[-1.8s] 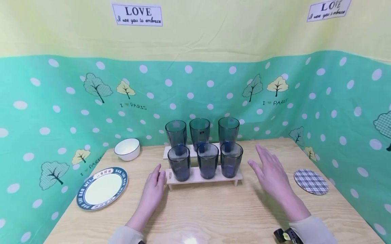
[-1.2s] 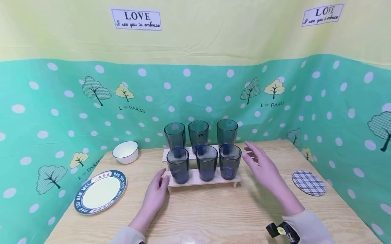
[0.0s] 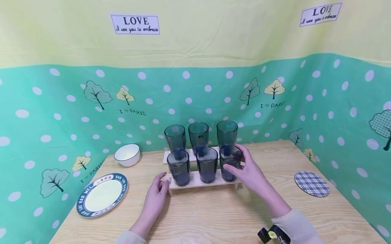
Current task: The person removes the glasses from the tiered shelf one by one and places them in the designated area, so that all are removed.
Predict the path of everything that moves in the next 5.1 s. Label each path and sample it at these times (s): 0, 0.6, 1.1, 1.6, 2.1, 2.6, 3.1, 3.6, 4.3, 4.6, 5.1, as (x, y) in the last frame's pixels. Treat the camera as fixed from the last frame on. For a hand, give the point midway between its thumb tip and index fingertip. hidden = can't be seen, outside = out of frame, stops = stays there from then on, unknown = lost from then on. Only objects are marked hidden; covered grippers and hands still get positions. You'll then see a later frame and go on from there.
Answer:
dark blue-grey glass: (230, 163) (230, 163) (230, 163) (234, 163) (251, 158) (256, 152) (252, 150) (249, 150) stops
right hand: (228, 155) (229, 155) (228, 155) (234, 155) (251, 148) (257, 142) (253, 142) (249, 143) stops

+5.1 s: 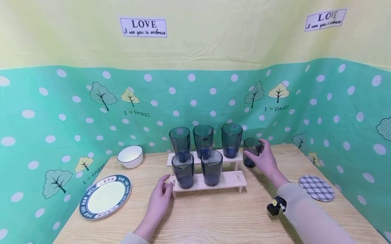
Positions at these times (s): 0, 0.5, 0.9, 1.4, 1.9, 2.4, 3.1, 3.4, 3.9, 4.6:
dark blue-grey glass: (212, 167) (212, 167) (212, 167) (212, 167) (212, 167) (211, 167) (211, 168) (211, 168) (212, 169) (224, 171)
right hand: (253, 145) (258, 144) (256, 143) (238, 148) (216, 154) (210, 158) (210, 161) (210, 161) (210, 162) (222, 164)

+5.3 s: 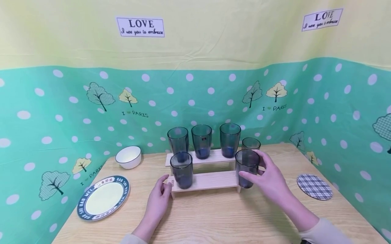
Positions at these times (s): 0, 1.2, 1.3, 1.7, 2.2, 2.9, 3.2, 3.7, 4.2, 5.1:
dark blue-grey glass: (247, 168) (272, 154) (272, 154) (270, 152) (269, 153) stops
right hand: (245, 161) (274, 147) (274, 147) (272, 146) (271, 146) (271, 146) (272, 145) (272, 141) (261, 141) (215, 156)

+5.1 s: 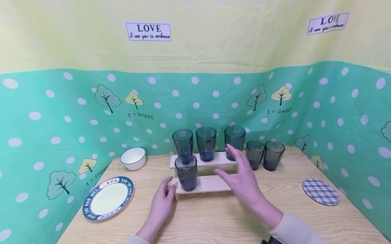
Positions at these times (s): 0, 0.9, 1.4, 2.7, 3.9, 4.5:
dark blue-grey glass: (186, 172) (186, 172) (187, 172) (202, 173) (246, 169) (268, 165)
right hand: (220, 158) (188, 163) (185, 165) (198, 166) (244, 161) (267, 157)

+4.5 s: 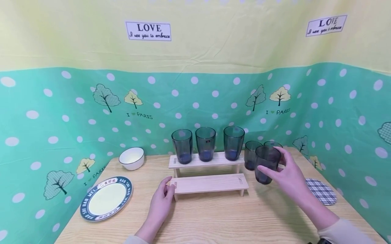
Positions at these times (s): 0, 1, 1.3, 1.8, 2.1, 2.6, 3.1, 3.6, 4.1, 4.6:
dark blue-grey glass: (266, 165) (294, 160) (298, 159) (295, 158) stops
right hand: (266, 157) (299, 152) (303, 151) (300, 152) (297, 151) (296, 151) (295, 150) (298, 149) (289, 140) (269, 135)

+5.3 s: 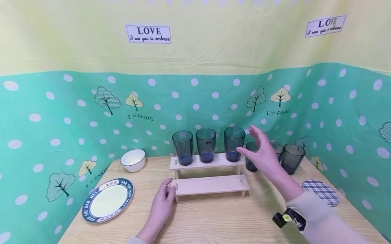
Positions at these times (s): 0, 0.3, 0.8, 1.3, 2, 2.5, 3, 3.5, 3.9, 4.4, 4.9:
dark blue-grey glass: (234, 144) (234, 144) (234, 144) (234, 144) (240, 146) (249, 149) (258, 153) (262, 160) (261, 167) (260, 171) (260, 171)
right hand: (244, 136) (237, 136) (235, 134) (234, 135) (241, 137) (250, 140) (259, 144) (262, 151) (262, 158) (260, 162) (259, 163)

